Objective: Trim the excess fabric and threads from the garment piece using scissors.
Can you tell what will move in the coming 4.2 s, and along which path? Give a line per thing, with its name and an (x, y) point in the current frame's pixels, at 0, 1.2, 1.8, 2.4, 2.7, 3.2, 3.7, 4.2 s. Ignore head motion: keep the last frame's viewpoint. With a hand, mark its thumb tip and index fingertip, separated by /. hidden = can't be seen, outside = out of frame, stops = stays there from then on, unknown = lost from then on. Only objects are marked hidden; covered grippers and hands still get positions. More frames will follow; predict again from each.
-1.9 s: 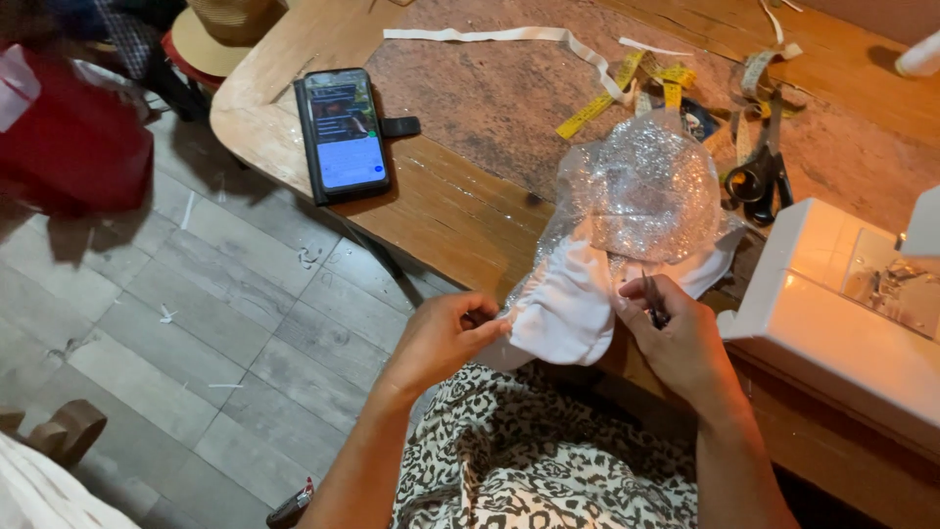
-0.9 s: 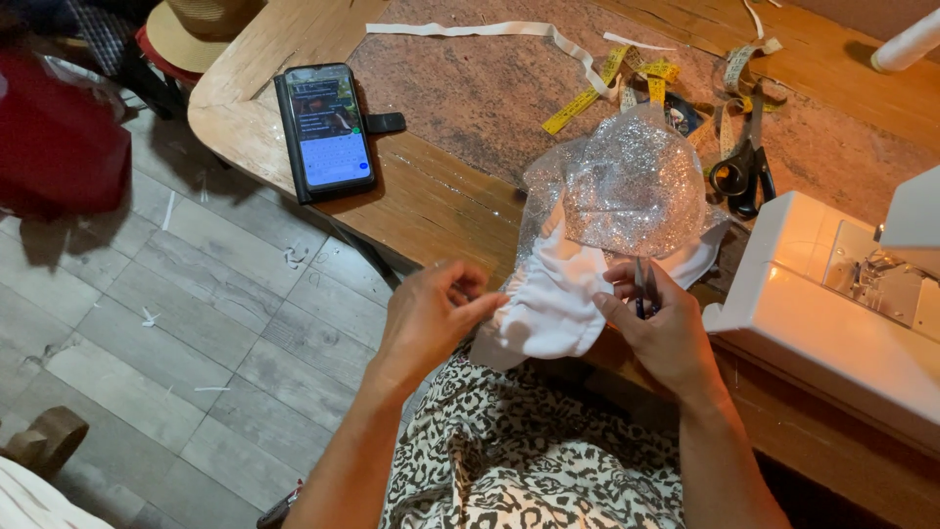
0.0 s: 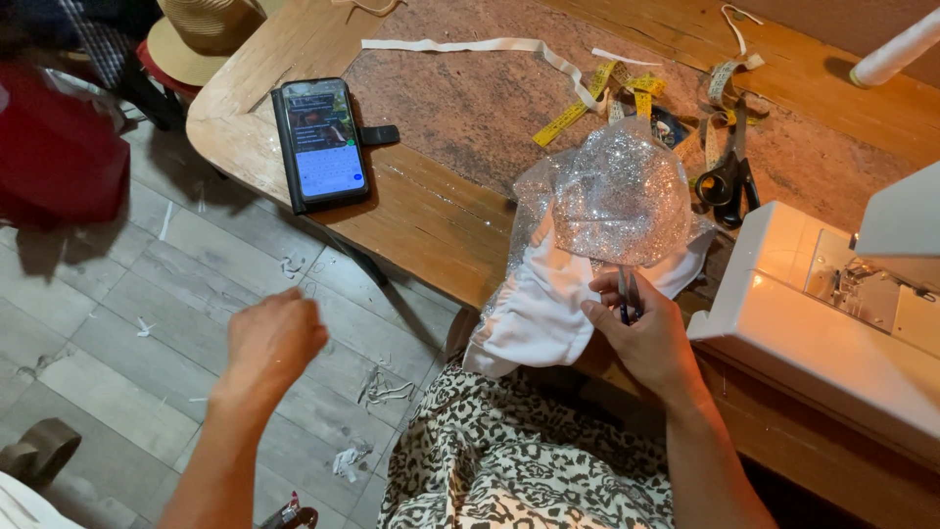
white and silver glitter garment piece: (595, 247) (596, 246) (589, 246) (570, 255) (547, 253) (592, 215) (596, 165) (540, 224)
small blue-handled thread snips: (627, 295) (617, 302) (615, 299) (611, 299) (646, 220) (673, 107) (729, 45) (545, 242)
left hand: (326, 332)/(308, 337) (544, 173)/(534, 173) (227, 356)/(221, 352) (444, 384)/(439, 342) (469, 341)/(467, 328) (574, 104)/(537, 60) (537, 120)/(536, 122) (481, 283)/(478, 287)
right hand: (587, 303)/(594, 289) (582, 313)/(589, 296) (575, 308)/(586, 300) (572, 291)/(565, 276) (599, 219)/(587, 180) (585, 94)/(622, 61) (675, 32)/(672, 3) (518, 268)/(546, 251)

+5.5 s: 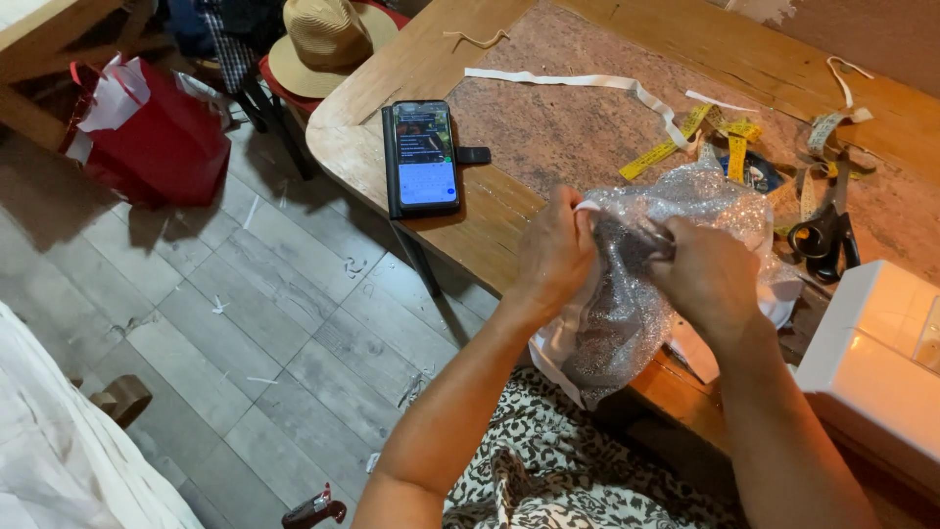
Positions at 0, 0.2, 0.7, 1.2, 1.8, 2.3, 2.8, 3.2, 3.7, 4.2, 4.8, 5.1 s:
white and silver glitter garment piece: (634, 272) (648, 276) (788, 178) (749, 193) (675, 239) (679, 255) (682, 260) (678, 264) (697, 257) stops
small blue-handled thread snips: (658, 238) (761, 190) hidden hidden (713, 254) (757, 218) (731, 198) (741, 258) (720, 275) (714, 276) (707, 271) (710, 263)
left hand: (588, 215)/(586, 214) (638, 181)/(632, 191) (812, 61)/(819, 2) (730, 235)/(718, 240) (640, 264)/(615, 269) (675, 273)/(661, 247) (689, 286)/(680, 278) (670, 248)/(653, 264) (661, 278)/(656, 269) (643, 241)/(643, 240) (649, 243)/(649, 253) (639, 235)/(627, 248)
right hand: (652, 260)/(664, 247) (738, 182)/(737, 184) (931, 74)/(906, 81) (757, 108)/(780, 52) (669, 266)/(669, 255) (723, 211)/(717, 206) (698, 192)/(693, 174) (690, 245)/(705, 248) (671, 274)/(677, 264) (670, 268)/(674, 264) (655, 264)/(665, 260) (670, 265)/(666, 265)

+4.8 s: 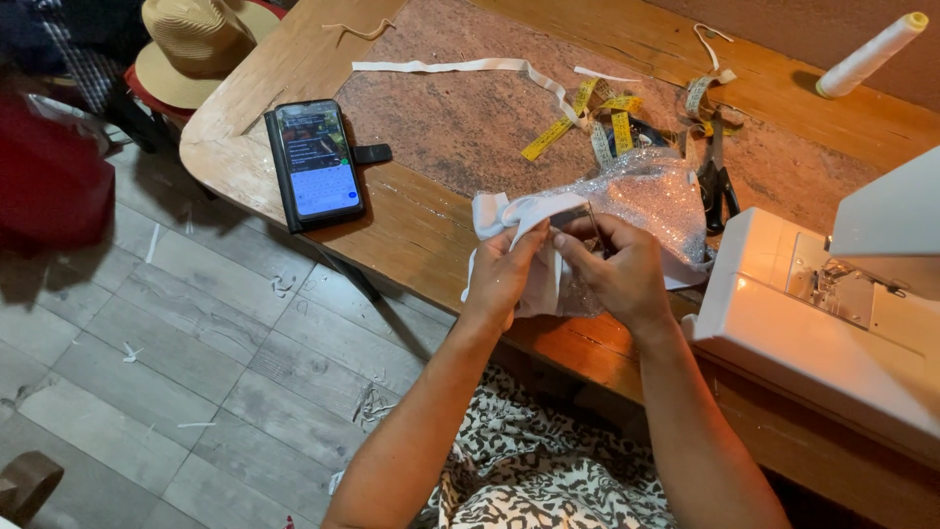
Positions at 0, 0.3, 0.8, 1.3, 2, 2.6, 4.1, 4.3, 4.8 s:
small blue-handled thread snips: (599, 238) (603, 230) (615, 238) (615, 253) (629, 250) (603, 279) (600, 280) (597, 277) (593, 270)
left hand: (545, 219)/(548, 228) (532, 212)/(530, 225) (573, 242)/(549, 244) (574, 251)/(555, 250) (567, 246)/(554, 256) (565, 246)/(555, 259) stops
right hand: (552, 239)/(561, 233) (568, 237)/(565, 237) (585, 239)/(583, 236) (574, 254)/(577, 245) (593, 250)/(597, 238) (587, 277)/(580, 312) (581, 273)/(578, 307) (580, 271)/(576, 309) (576, 266)/(570, 306)

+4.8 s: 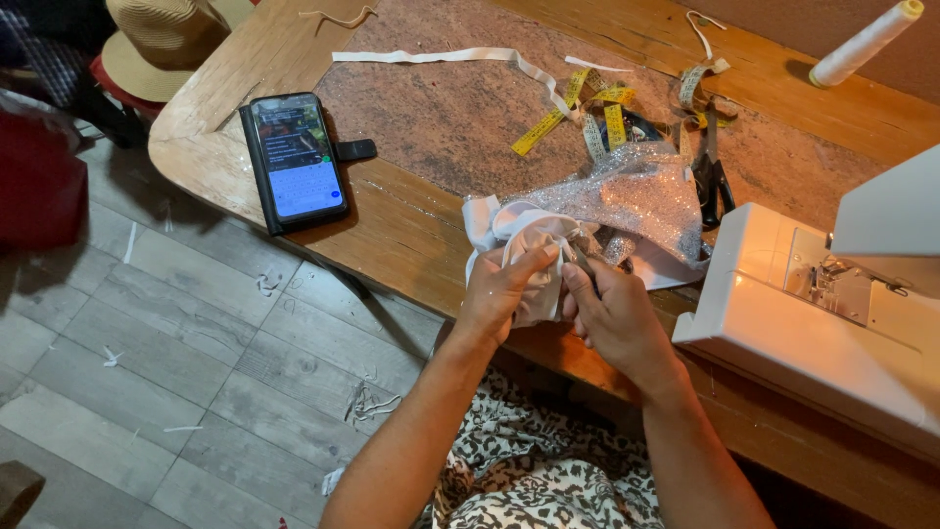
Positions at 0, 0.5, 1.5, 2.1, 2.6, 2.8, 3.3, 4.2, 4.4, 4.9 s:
small blue-handled thread snips: (586, 267) (578, 257) (606, 249) (619, 255) (610, 260) stops
left hand: (563, 245)/(552, 259) (560, 238)/(552, 252) (528, 192)/(526, 221) (531, 196)/(533, 208) (411, 210)/(407, 209) (310, 216)/(258, 194) (333, 218)/(262, 160) (329, 222)/(300, 178) (323, 219)/(308, 180) (316, 222)/(275, 184)
right hand: (569, 264)/(563, 305) (568, 259)/(569, 287) (561, 242)/(579, 230) (584, 243)/(591, 233) (581, 249)/(587, 247) stops

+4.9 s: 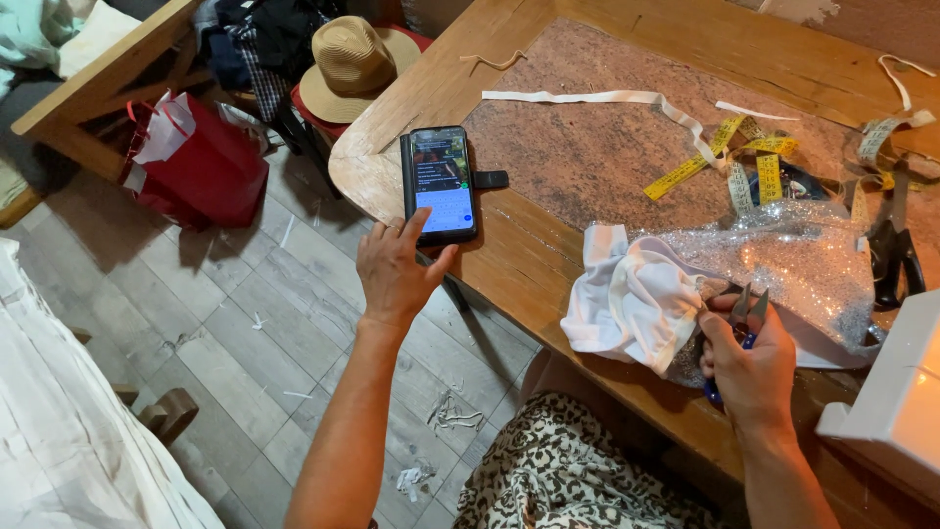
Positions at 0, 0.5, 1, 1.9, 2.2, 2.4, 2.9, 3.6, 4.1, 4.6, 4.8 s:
left hand: (452, 245)/(426, 209) (469, 241)/(443, 198) (483, 244)/(455, 216) (482, 244)/(442, 190) (474, 247)/(433, 198) (476, 253)/(446, 206) (484, 248)/(454, 204) (483, 255)/(454, 224) (494, 249)/(459, 205) (469, 243)/(426, 199) (469, 245)/(429, 202)

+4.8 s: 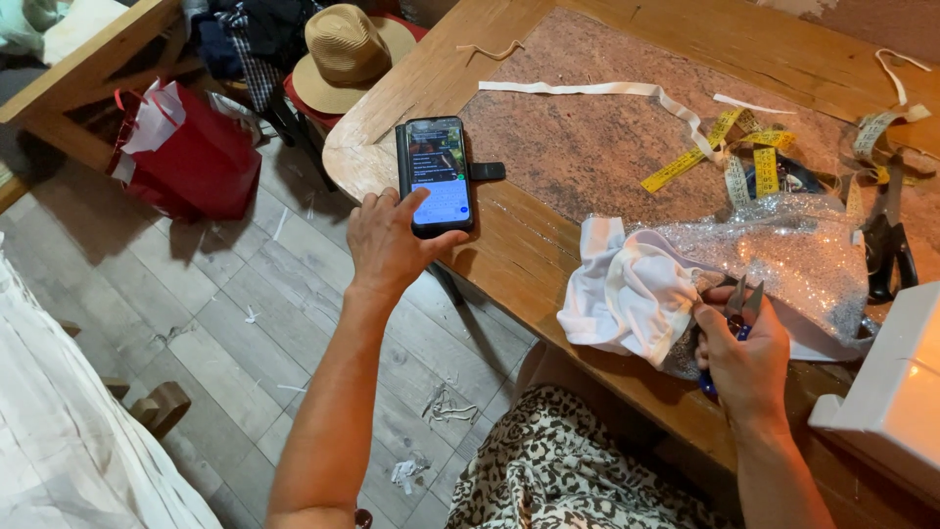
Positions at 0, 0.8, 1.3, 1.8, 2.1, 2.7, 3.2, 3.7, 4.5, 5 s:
left hand: (465, 237)/(424, 194) (467, 242)/(427, 200) (458, 238)/(415, 199) (465, 237)/(423, 196) (472, 235)/(433, 192) (471, 242)/(435, 204) (480, 246)/(449, 207) (454, 240)/(414, 203) (457, 235)/(417, 198) (465, 242)/(431, 204)

